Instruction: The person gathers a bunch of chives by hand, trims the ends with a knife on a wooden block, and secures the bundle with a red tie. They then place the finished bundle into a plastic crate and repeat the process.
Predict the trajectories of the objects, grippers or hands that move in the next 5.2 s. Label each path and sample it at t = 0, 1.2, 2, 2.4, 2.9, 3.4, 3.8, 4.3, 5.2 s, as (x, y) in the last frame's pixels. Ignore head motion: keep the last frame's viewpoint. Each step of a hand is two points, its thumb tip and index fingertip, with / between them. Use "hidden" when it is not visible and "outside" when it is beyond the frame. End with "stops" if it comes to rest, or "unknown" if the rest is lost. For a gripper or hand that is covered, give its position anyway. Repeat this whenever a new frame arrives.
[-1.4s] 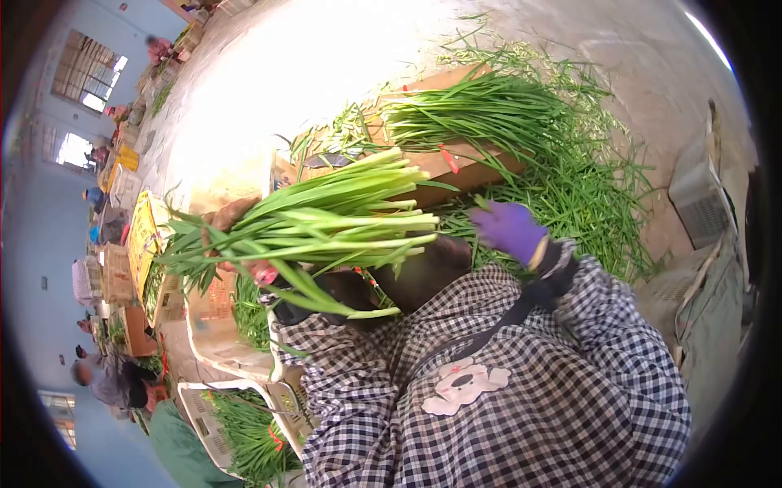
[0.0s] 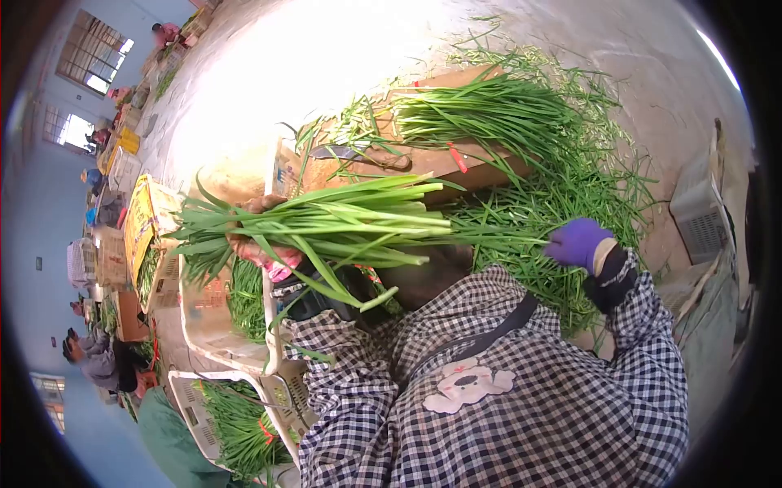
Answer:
bunch of green chives: (315, 224) (335, 265) (387, 232) (399, 230) (406, 235) (429, 233) (424, 235) (419, 238) (438, 240)
left hand: (230, 221)/(238, 210) (354, 242)/(345, 237) (429, 293)/(422, 269) (431, 288)/(425, 262) (434, 299)/(425, 266) (441, 288)/(435, 258) (445, 304)/(438, 271) (438, 312)/(446, 289) (451, 310)/(453, 281)
right hand: (551, 251)/(560, 246) (457, 205)/(375, 210) (414, 273)/(384, 253) (433, 189)/(429, 154) (606, 86)/(599, 76) (453, 192)/(460, 176) (570, 152)/(560, 146) (540, 212)/(520, 187) (512, 230)/(499, 226)

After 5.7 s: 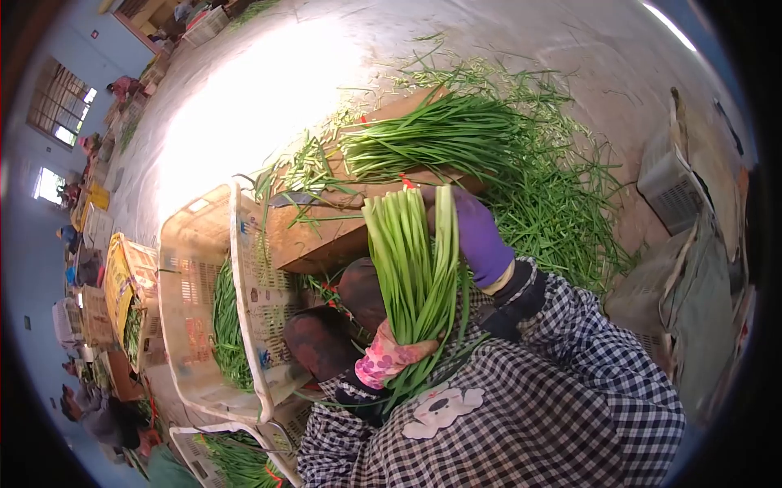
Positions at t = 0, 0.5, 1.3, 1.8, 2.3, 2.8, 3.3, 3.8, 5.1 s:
bunch of green chives: (413, 278) (426, 280) (454, 285) (467, 299) (471, 288) (433, 300) (383, 280) (418, 278) (140, 335)
left hand: (435, 342)/(437, 310) (430, 341)/(423, 301) (442, 337)/(428, 294) (446, 344)/(444, 300) (447, 341)/(436, 297) (420, 372)/(429, 334) (399, 349)/(400, 307) (427, 338)/(436, 318) (39, 271)/(27, 237)
right hand: (437, 209)/(431, 189) (451, 202)/(438, 192) (457, 179)/(457, 190) (482, 254)/(469, 238) (477, 195)/(466, 202) (595, 167)/(596, 161) (475, 249)/(414, 257) (450, 272)/(397, 251) (325, 340)/(320, 320)

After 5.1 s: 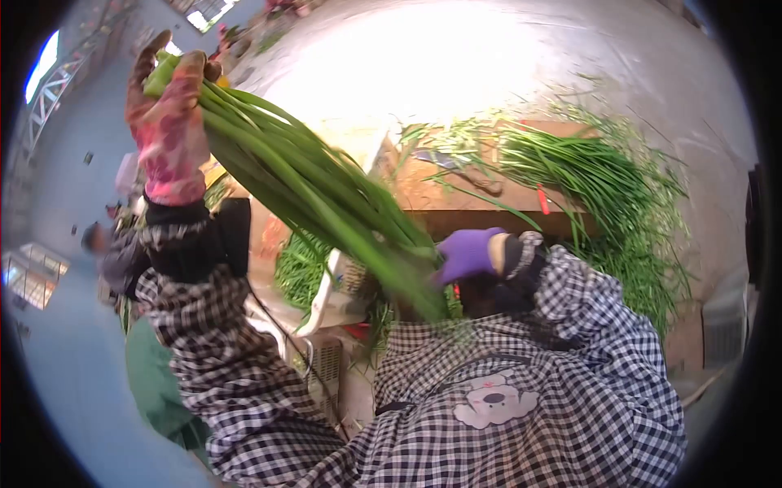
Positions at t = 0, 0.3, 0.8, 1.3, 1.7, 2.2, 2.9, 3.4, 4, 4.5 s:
bunch of green chives: (299, 183) (249, 200) (398, 65) (545, 139) (543, 153) (546, 150) (565, 172) (568, 161) (556, 172) (556, 176)
left hand: (223, 65)/(215, 36) (227, 103)/(198, 66) outside (499, 116)/(493, 115) (499, 158)/(486, 135) (513, 167)/(508, 148) (343, 156)/(337, 153) (527, 117)/(521, 106) (535, 150)/(527, 157) (530, 147)/(522, 137)
right hand: (434, 283)/(433, 266) (412, 193)/(402, 135) (409, 132)/(434, 56) (571, 164)/(573, 141) (565, 173)/(565, 152) (565, 174)/(566, 155) (564, 181)/(562, 161) (564, 183)/(561, 163) (536, 119)/(537, 115) (539, 130)/(541, 127)

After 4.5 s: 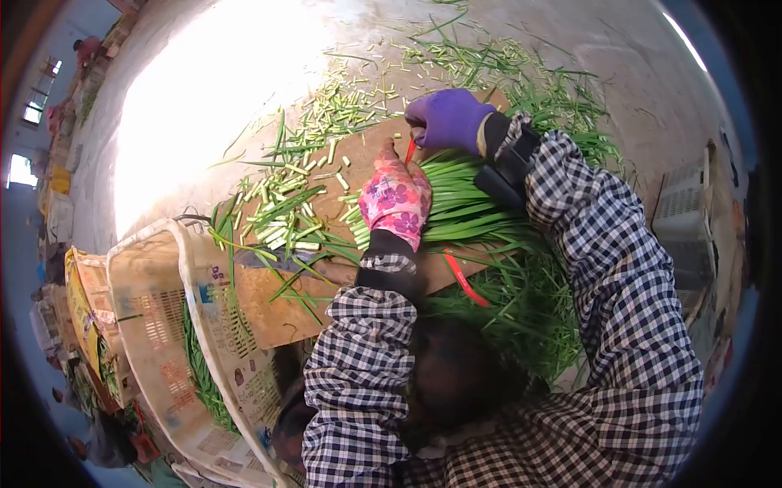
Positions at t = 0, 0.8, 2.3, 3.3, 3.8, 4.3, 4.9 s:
bunch of green chives: (462, 198) (485, 192) (501, 176) (493, 182) (496, 192) (495, 215) (514, 188)
red tie: (459, 276) (458, 276) (431, 199) (426, 202) (443, 218) (452, 236) (447, 228)
left hand: (411, 168)/(394, 151) (419, 164)/(407, 165) (423, 179)/(414, 181) (420, 183)/(414, 188) (425, 218)/(420, 212) (440, 212)/(439, 209) (426, 222)/(426, 213)
right hand: (418, 134)/(419, 126) (478, 289)/(457, 290) (439, 203)/(435, 211) (429, 222)/(455, 222) (441, 197)/(458, 204) (486, 109)/(498, 101) (447, 213)/(464, 211)

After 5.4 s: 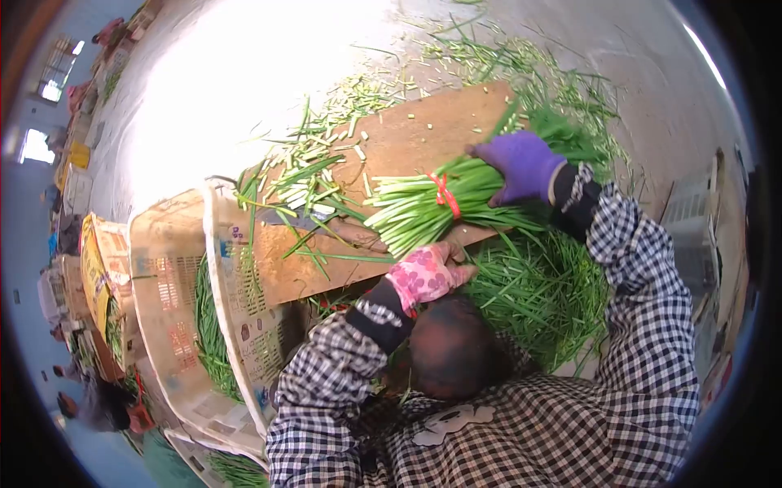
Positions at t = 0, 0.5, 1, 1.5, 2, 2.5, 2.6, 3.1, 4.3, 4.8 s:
bunch of green chives: (483, 183) (231, 193) (240, 284) (293, 265) (289, 264) (284, 268) (283, 268) (281, 268) (287, 282) (287, 285)
red tie: (445, 195) (117, 182) (258, 317) hidden hidden hidden hidden hidden (370, 282) (373, 282)
knife with wooden handle: (328, 226) (354, 228) (375, 230) (488, 208) (440, 215) (425, 231) (418, 226) (405, 209) (387, 183) (518, 154)
left hand: (468, 264)/(457, 247) (163, 223)/(160, 164) (285, 307)/(243, 249) (394, 261)/(384, 187) (394, 242)/(381, 192) (395, 238)/(381, 200) (392, 236)/(379, 201) (395, 238)/(379, 203) (372, 284)/(351, 239) (372, 284)/(355, 239)
right hand: (495, 202)/(473, 151) (339, 314)/(326, 228) (406, 236)/(394, 205) (502, 230)/(494, 227) (463, 269)/(463, 239) (447, 282)/(454, 265) (441, 276)/(448, 263) (437, 269)/(435, 254) (428, 195)/(426, 184) (534, 191)/(541, 166)

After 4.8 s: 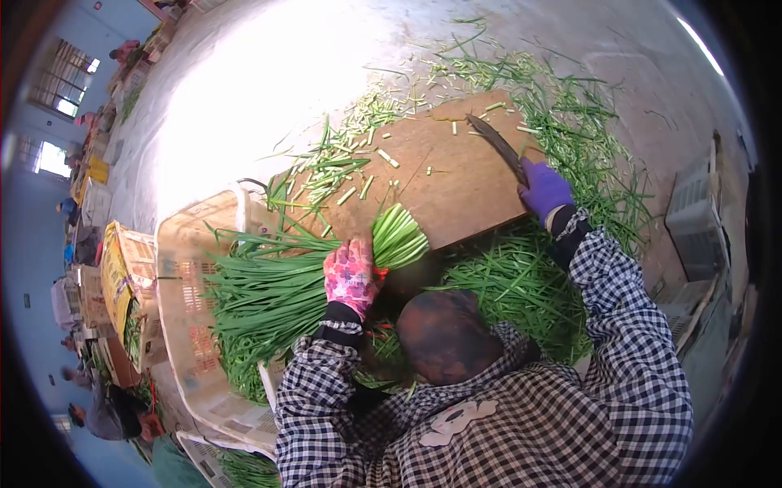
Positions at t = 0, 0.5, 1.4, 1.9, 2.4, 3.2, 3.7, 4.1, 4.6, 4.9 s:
bunch of green chives: (303, 274) (303, 276) (446, 314) (445, 299) (417, 372) outside outside (254, 476) (240, 459) (240, 459)
red tie: (380, 272) (382, 274) (405, 355) (409, 380) (416, 425) outside outside (260, 465) stops
knife with wooden handle: (507, 152) (517, 172) stops
left hand: (380, 275)/(364, 233) (377, 275)/(368, 233) (434, 335)/(404, 277) (424, 326)/(451, 286) (448, 411)/(317, 358) outside outside (257, 469)/(248, 457) (281, 484)/(266, 477) outside
right hand: (525, 185)/(530, 162) (433, 241)/(415, 230) (529, 260)/(474, 277) (592, 302)/(594, 219) (434, 444)/(389, 374) outside/(349, 485) (362, 439)/(356, 426) (360, 427)/(354, 414) (354, 431)/(346, 418) (372, 419)/(365, 402)

